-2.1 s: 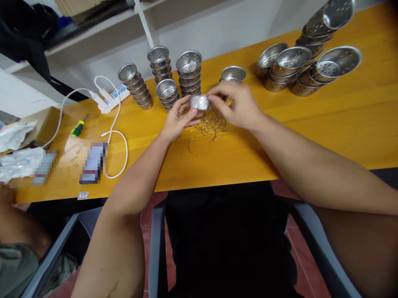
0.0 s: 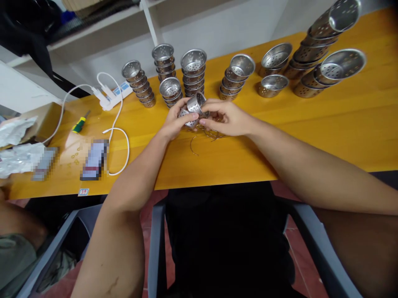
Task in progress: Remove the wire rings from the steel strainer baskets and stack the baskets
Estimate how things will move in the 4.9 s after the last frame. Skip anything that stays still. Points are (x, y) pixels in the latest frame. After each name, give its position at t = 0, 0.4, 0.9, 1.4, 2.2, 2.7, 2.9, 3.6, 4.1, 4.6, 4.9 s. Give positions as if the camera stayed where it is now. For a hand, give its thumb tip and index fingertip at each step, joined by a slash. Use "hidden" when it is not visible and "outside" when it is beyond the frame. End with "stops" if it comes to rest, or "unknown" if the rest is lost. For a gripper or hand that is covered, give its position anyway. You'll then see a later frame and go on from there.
perforated steel strainer basket: (197, 103) (201, 113) (201, 110) (195, 103) (245, 106) (256, 103) stops
perforated steel strainer basket: (188, 117) (191, 125) (192, 123) (190, 115) (185, 109) (194, 121) (195, 121) (198, 108) (193, 103) (209, 108) (268, 84)
perforated steel strainer basket: (272, 85) (272, 85) (272, 85) (272, 85) (272, 85) (272, 85) (272, 85) (272, 85) (272, 85) (272, 85) (282, 68)
left hand: (197, 115)/(196, 102) (198, 119)/(202, 110) (198, 117)/(202, 107) (193, 101)/(192, 103) (193, 107)/(185, 97) (200, 118)/(200, 100) (199, 111)/(201, 103) (205, 113)/(201, 100) (194, 96)/(191, 98) (204, 110)/(201, 101) (203, 108)/(201, 105)
right hand: (197, 128)/(197, 123) (205, 127)/(213, 123) (208, 117)/(218, 113) (202, 114)/(209, 110) (243, 109)/(249, 112) (195, 137)/(197, 132) (195, 135)/(200, 132) (203, 115)/(212, 117) (204, 101)/(213, 110) (201, 121)/(198, 99) (249, 96)/(257, 85)

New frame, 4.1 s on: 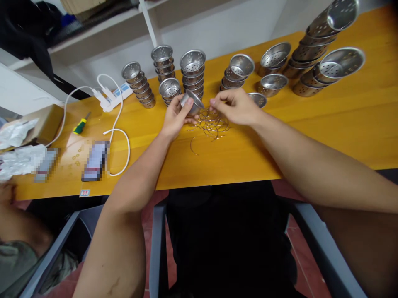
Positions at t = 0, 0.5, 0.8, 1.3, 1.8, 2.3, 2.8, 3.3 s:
perforated steel strainer basket: (193, 103) (209, 107) (267, 84) (258, 95) stops
perforated steel strainer basket: (272, 84) (272, 84) (279, 71) (289, 53) (296, 39) (192, 107) stops
left hand: (193, 96)/(191, 98) (204, 109)/(201, 101) (203, 108)/(201, 105) (200, 110)/(201, 106) (201, 111)/(201, 106) (196, 102)/(198, 100) (204, 116)/(198, 101) (188, 96)/(194, 103)
right hand: (204, 101)/(213, 110) (201, 121)/(197, 99) (248, 96)/(257, 84) (257, 76)/(262, 70) (285, 55)/(283, 51) (190, 126)/(194, 120) (194, 113)/(212, 117) (226, 66)/(223, 97)

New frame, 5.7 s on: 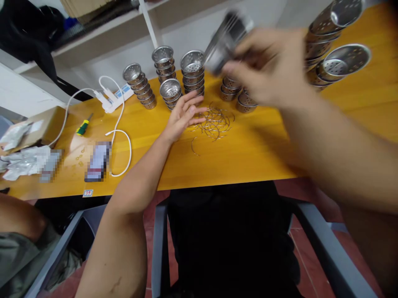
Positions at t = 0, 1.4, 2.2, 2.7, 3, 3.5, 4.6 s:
perforated steel strainer basket: hidden (196, 116) (194, 106) (194, 105) (215, 82) (260, 79) hidden
perforated steel strainer basket: hidden (186, 120) (185, 115) (185, 109) (189, 110) (191, 113) (192, 110)
left hand: (196, 104)/(197, 96) (197, 100)/(198, 113) (185, 91)/(197, 105) (199, 106)/(192, 99) (195, 98)/(192, 101) (197, 102)/(196, 107) (199, 109)/(194, 104)

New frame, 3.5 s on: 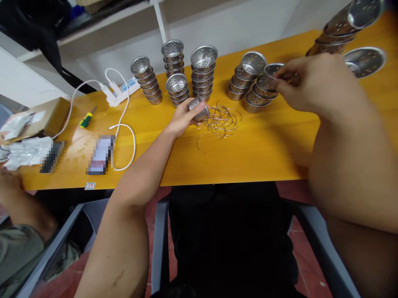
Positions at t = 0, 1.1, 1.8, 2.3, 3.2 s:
perforated steel strainer basket: (271, 78) hidden (252, 48) stops
perforated steel strainer basket: (199, 109) (200, 106) (197, 114) (201, 111) (203, 98)
left hand: (206, 98)/(203, 103) (207, 105)/(201, 101) (193, 87)/(206, 112) (196, 86)/(206, 109) (207, 101)/(199, 93)

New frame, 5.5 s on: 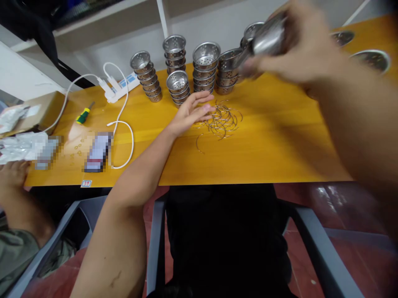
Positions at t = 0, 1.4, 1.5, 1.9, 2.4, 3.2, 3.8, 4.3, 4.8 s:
perforated steel strainer basket: (274, 33) (203, 98) (204, 99) (202, 102) (255, 81) (258, 84) stops
perforated steel strainer basket: (249, 57) (188, 100) (188, 100) (189, 102) (196, 108) (198, 108) (193, 105) (198, 103) (260, 72)
left hand: (213, 104)/(210, 96) (203, 91)/(199, 89) (203, 92)/(199, 91) (205, 95)/(197, 95) (192, 79)/(200, 98) (189, 79)/(202, 102) (179, 80)/(200, 98) (188, 80)/(204, 92) (196, 84)/(208, 97)
right hand: (228, 84)/(245, 49) (236, 70)/(226, 94) (239, 65)/(229, 92) (201, 115)/(208, 106) (234, 90)/(247, 91) (197, 122)/(199, 122) (227, 77)/(218, 98) (196, 118)/(196, 114) (257, 82)/(255, 78)

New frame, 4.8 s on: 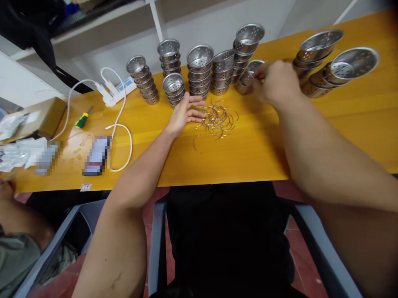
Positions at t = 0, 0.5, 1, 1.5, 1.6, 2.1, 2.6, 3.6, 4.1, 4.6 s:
perforated steel strainer basket: (320, 43) (313, 44) (304, 30) (292, 11) (231, 49) (197, 103) (201, 112) (194, 98) (202, 96) (223, 85)
perforated steel strainer basket: (309, 58) (293, 49) (278, 40) (264, 32) (216, 68) (185, 106) (190, 116) (185, 108) (190, 104) (195, 111)
left hand: (191, 87)/(204, 99) (191, 87)/(204, 99) (196, 88)/(205, 100) (199, 91)/(201, 96) (196, 91)/(196, 90) (196, 93)/(195, 98) (203, 93)/(204, 107) (188, 91)/(193, 97) (203, 97)/(199, 99) (203, 92)/(202, 104)
right hand: (251, 82)/(249, 79) (297, 64)/(319, 28) unknown

